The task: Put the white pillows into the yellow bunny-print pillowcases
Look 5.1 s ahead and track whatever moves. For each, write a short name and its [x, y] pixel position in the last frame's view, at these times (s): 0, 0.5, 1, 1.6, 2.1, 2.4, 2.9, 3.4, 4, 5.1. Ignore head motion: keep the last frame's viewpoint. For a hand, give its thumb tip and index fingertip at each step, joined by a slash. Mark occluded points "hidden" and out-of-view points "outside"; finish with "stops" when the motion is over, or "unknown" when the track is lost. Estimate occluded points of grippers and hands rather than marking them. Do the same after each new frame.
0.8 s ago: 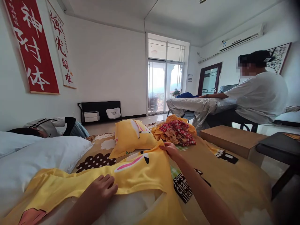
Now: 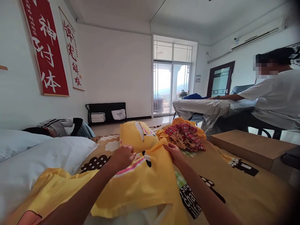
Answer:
yellow bunny-print pillowcase: [110, 191] [128, 189] [124, 194] [122, 196] [123, 195] [125, 196] [123, 196] [122, 195] [114, 196] [119, 176]
white pillow: [115, 219] [123, 221] [132, 224] [128, 223] [127, 223] outside outside [124, 223] outside [128, 199]
left hand: [137, 155]/[134, 158] [161, 141]/[161, 141] [159, 132]/[156, 136] [161, 133]/[156, 138] [163, 133]/[156, 139] [164, 133]/[156, 138] [166, 137]/[158, 143] [161, 139]/[152, 144] [151, 155]/[149, 157] [139, 132]/[136, 138]
right hand: [163, 146]/[164, 146] [167, 142]/[166, 141] [159, 157]/[157, 154] [169, 160]/[164, 157] [175, 166]/[170, 162] [169, 168]/[165, 167] [173, 165]/[170, 165] [169, 160]/[169, 162] [166, 152]/[165, 147] [160, 129]/[157, 132]

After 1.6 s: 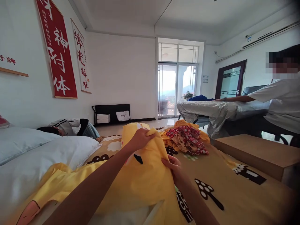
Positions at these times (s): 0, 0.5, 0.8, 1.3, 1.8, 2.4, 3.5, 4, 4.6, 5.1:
yellow bunny-print pillowcase: [115, 191] [116, 190] [117, 191] [116, 191] [114, 190] [109, 190] [115, 173] [121, 181] [115, 198] [95, 215]
white pillow: [120, 216] [119, 216] [120, 218] [117, 218] [115, 215] [111, 218] [123, 195] [117, 192] [91, 192] [92, 200]
left hand: [155, 134]/[150, 140] [157, 134]/[150, 140] [157, 134]/[151, 139] [159, 139]/[151, 144] [154, 140]/[146, 145] [145, 156]/[144, 158] [135, 133]/[133, 139] [130, 145]/[129, 142] [107, 201]/[114, 190] [111, 216]/[116, 212]
right hand: [161, 161]/[158, 158] [167, 167]/[164, 163] [162, 169]/[159, 168] [166, 166]/[164, 166] [161, 161]/[162, 163] [158, 153]/[159, 149] [155, 131]/[154, 134] [156, 158]/[156, 159] [162, 179]/[160, 169] [141, 197]/[138, 179]

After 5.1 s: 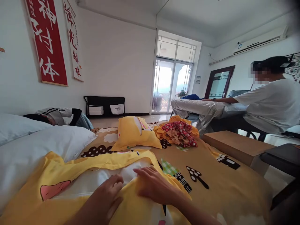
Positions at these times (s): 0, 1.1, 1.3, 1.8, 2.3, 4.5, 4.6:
yellow bunny-print pillowcase: [103, 197] [92, 186] [94, 184] [95, 185] [91, 184] hidden hidden
white pillow: [96, 184] [107, 187] [109, 187] [108, 188] [105, 182] stops
right hand: [145, 180]/[141, 165] outside/[170, 219] outside [187, 218]/outside [173, 192]/[173, 194] unknown

